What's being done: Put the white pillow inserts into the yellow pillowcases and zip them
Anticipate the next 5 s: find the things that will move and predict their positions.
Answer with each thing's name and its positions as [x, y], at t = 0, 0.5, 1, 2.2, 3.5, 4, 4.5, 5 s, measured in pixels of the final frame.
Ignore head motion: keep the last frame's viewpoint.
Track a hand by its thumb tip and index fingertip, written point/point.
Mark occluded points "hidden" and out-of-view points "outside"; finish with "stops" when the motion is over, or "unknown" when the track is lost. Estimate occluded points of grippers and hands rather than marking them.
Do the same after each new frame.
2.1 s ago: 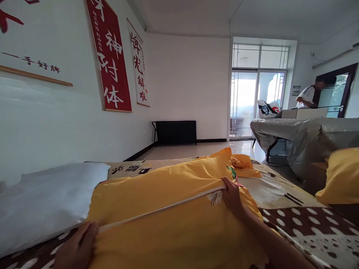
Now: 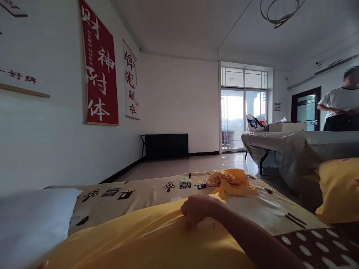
pillow in yellow pillowcase: [163, 245] [167, 232] [172, 226] [159, 244] [148, 245] [151, 252] [164, 237] [170, 231]
right hand: [188, 229]/[189, 218] [205, 211]/[199, 212] [217, 200]/[212, 199] [220, 204]/[214, 198] [219, 212]/[214, 201] [218, 194]/[212, 194] [216, 203]/[215, 202] [230, 193]/[224, 191]

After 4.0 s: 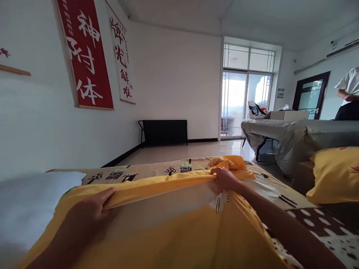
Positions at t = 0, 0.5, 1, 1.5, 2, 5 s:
pillow in yellow pillowcase: [157, 228] [168, 215] [173, 210] [174, 223] [169, 228] [174, 226]
left hand: [112, 204]/[115, 194] [197, 220]/[201, 220] [230, 200]/[230, 192] [230, 200]/[223, 206] [231, 202]/[227, 203] [228, 187]/[231, 181]
right hand: [218, 179]/[212, 178] [216, 186]/[214, 185] [229, 177]/[224, 175] [226, 179]/[223, 177] [231, 182]/[224, 181] [229, 180]/[222, 172]

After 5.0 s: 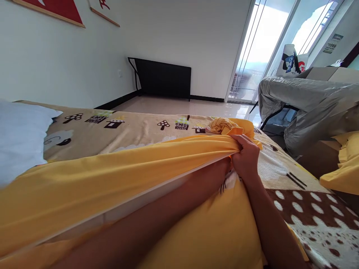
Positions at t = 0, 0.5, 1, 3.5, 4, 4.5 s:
pillow in yellow pillowcase: [140, 202] [140, 201] [139, 201] [132, 203] [129, 204] [134, 203]
left hand: [231, 161]/[236, 154] [232, 154]/[237, 150] unknown
right hand: [235, 152]/[226, 139] [235, 151]/[227, 138] [233, 151]/[227, 139] [230, 151]/[221, 141] [228, 155]/[226, 157] [232, 156]/[229, 158]

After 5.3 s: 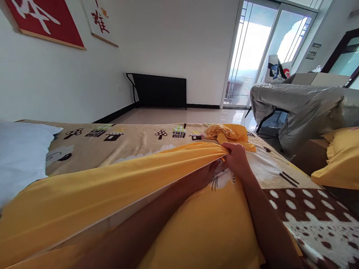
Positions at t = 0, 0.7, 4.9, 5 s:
left hand: [219, 162]/[221, 151] [226, 165]/[229, 163] unknown
right hand: [225, 156]/[220, 156] [222, 157]/[218, 159] [217, 154]/[217, 156] [217, 152]/[216, 154]

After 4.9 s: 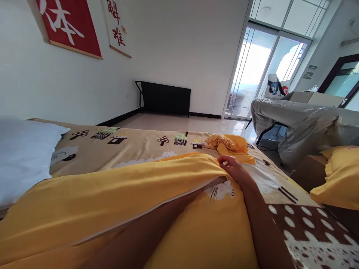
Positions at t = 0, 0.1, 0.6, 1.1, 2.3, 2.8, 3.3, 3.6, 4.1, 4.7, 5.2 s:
pillow in yellow pillowcase: [135, 213] [135, 211] [137, 208] [133, 215] [117, 254] hidden [54, 205] [84, 188] [117, 186] [107, 182] [84, 189]
right hand: [218, 164]/[218, 166] [218, 162]/[218, 164] [230, 152]/[233, 156] [226, 148]/[229, 151] [292, 144]/[280, 136] unknown

